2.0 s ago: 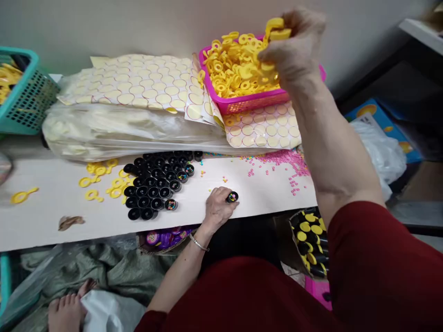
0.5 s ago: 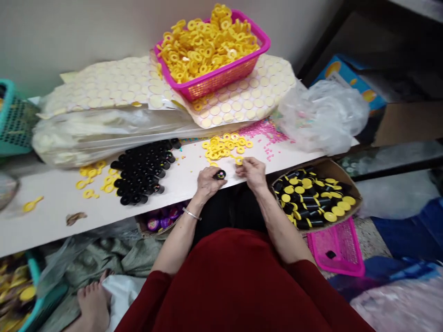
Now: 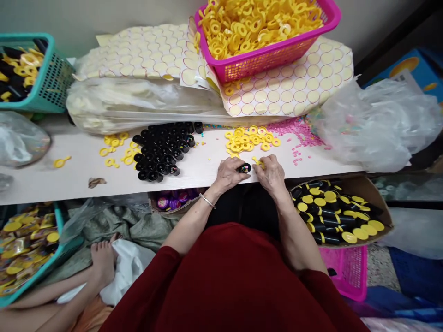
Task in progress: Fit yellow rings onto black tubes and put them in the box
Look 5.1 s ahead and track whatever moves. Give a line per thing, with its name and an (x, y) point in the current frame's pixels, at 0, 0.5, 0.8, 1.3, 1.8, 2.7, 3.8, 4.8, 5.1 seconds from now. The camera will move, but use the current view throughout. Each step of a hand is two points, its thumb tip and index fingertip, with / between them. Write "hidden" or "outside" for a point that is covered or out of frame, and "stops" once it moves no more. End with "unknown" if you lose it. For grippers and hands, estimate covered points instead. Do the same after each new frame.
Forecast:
black tube: (244, 168) (244, 169) (243, 170) (250, 172) (247, 175) (246, 178) (267, 196) (269, 208) (271, 208)
yellow ring with tab: (260, 164) (245, 165) (243, 165) (252, 168) (247, 171) (247, 175) (265, 199) (271, 206) (272, 206)
left hand: (249, 175)/(246, 169) (245, 171)/(243, 172) (244, 172)/(240, 175) (248, 159)/(245, 169) (251, 158)/(246, 170) (255, 180)/(250, 178) (272, 209)/(268, 202) (271, 220)/(272, 213) (273, 223)/(274, 215)
right hand: (255, 163)/(257, 162) (241, 169)/(241, 164) (241, 168)/(240, 166) (241, 169)/(244, 165) (248, 158)/(248, 164) (250, 167)/(251, 174) (269, 198)/(272, 185) (271, 217)/(263, 199) (273, 213)/(267, 201)

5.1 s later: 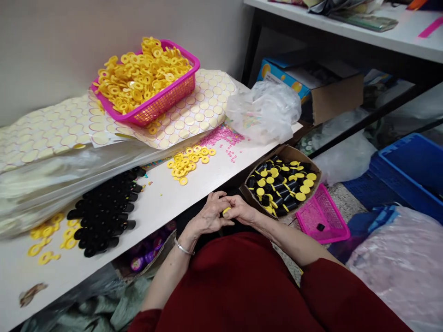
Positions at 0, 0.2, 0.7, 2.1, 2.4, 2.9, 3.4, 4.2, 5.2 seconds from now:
black tube: (226, 213) (243, 187) hidden hidden hidden hidden hidden hidden hidden
yellow ring with tab: (226, 211) (242, 184) hidden hidden hidden hidden hidden hidden hidden
black tube: (129, 225) (129, 225) (129, 225) (129, 225) (129, 225) (128, 228) (166, 209) (203, 188) (205, 187)
left hand: (235, 225)/(233, 217) (228, 206)/(221, 189) (180, 187)/(179, 188) (182, 186)/(182, 189) (157, 199)/(159, 197) (134, 222)/(124, 228) (171, 207)/(161, 202) (208, 190)/(204, 185) (209, 190)/(205, 185)
right hand: (225, 218)/(220, 209) (237, 187)/(239, 178) (257, 160)/(260, 157) (133, 81)/(141, 81) (152, 168)/(162, 165) (182, 192)/(187, 190) (189, 182)/(192, 183) (234, 164)/(234, 165) (219, 183)/(216, 186)

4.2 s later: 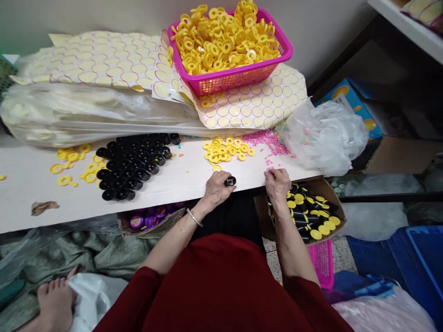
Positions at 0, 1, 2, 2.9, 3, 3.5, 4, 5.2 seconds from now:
yellow ring with tab: hidden hidden hidden hidden hidden (243, 156) (234, 180) (236, 180)
left hand: (233, 186)/(232, 179) (234, 186)/(234, 180) (235, 186)/(234, 182) (234, 184)/(233, 183) (235, 185)/(234, 183) (235, 187)/(232, 182) (236, 184)/(233, 182) (239, 175)/(235, 177)
right hand: (269, 172)/(267, 173) (247, 184)/(241, 185) (239, 179)/(236, 180) (233, 181)/(230, 186) (233, 181)/(232, 184) (236, 156)/(240, 153) (232, 184)/(235, 171) (239, 174)/(234, 172)

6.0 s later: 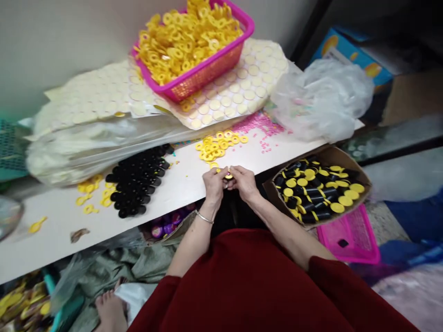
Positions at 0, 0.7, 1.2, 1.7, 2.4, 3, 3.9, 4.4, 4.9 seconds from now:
left hand: (229, 164)/(226, 172) (230, 166)/(227, 177) (233, 176)/(230, 183) (237, 181)/(232, 183) (238, 177)/(234, 182) (241, 180)/(233, 182) (226, 189)/(226, 185) (233, 188)/(228, 187) (231, 183)/(230, 186)
right hand: (228, 165)/(227, 170) (229, 168)/(230, 172) (228, 168)/(232, 173) (220, 174)/(230, 174) (222, 171)/(232, 176) (225, 166)/(233, 173) (223, 180)/(229, 178) (225, 185)/(232, 180) (228, 183)/(227, 181)

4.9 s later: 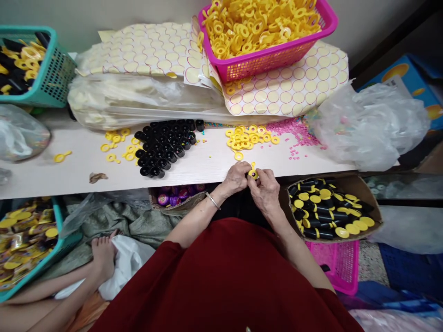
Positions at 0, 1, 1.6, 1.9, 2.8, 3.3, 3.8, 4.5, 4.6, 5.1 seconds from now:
black tube: (251, 175) (253, 178) (252, 178) (252, 177) (253, 173) (252, 175) (254, 176) (254, 177) (254, 174) (259, 202)
yellow ring with tab: (253, 172) (255, 175) (254, 174) (253, 175) (262, 171) (254, 172) (255, 172) (254, 174) (255, 170) (262, 199)
left hand: (251, 176)/(250, 178) (257, 168)/(256, 176) (257, 165)/(254, 173) (252, 168)/(254, 175) (254, 178)/(255, 174) (249, 178)/(253, 175) (255, 168)/(258, 174) (255, 165)/(255, 171) (260, 172)/(258, 173) (266, 211)/(271, 194)
right hand: (251, 175)/(250, 172) (257, 169)/(254, 170) (256, 164)/(255, 173) (257, 167)/(254, 170) (261, 175)/(260, 169) (251, 176)/(252, 167) (253, 174)/(253, 167) (258, 165)/(255, 169) (260, 166)/(256, 170) (270, 186)/(261, 190)

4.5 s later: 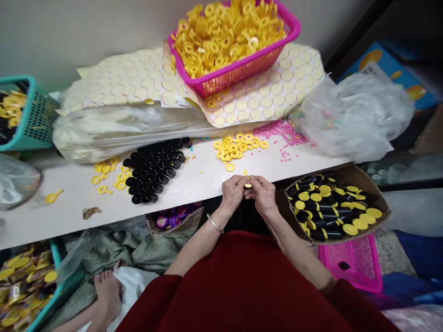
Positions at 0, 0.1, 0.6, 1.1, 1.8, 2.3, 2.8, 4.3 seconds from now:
black tube: (248, 188) (247, 186) (256, 217) (259, 230) (262, 225) (262, 216) hidden hidden
yellow ring with tab: (248, 184) (248, 181) (257, 213) (260, 226) (262, 222) (262, 213) hidden hidden
left hand: (247, 176)/(249, 181) (252, 183)/(252, 183) (264, 225)/(266, 206) (262, 232)/(263, 230) (263, 233)/(267, 224) (264, 219)/(264, 211) (238, 179)/(237, 176) (187, 142)/(186, 143)
right hand: (249, 176)/(248, 179) (251, 178)/(249, 180) (262, 200)/(255, 203) (258, 235)/(250, 214) (257, 226)/(254, 210) (258, 218)/(254, 203) unknown

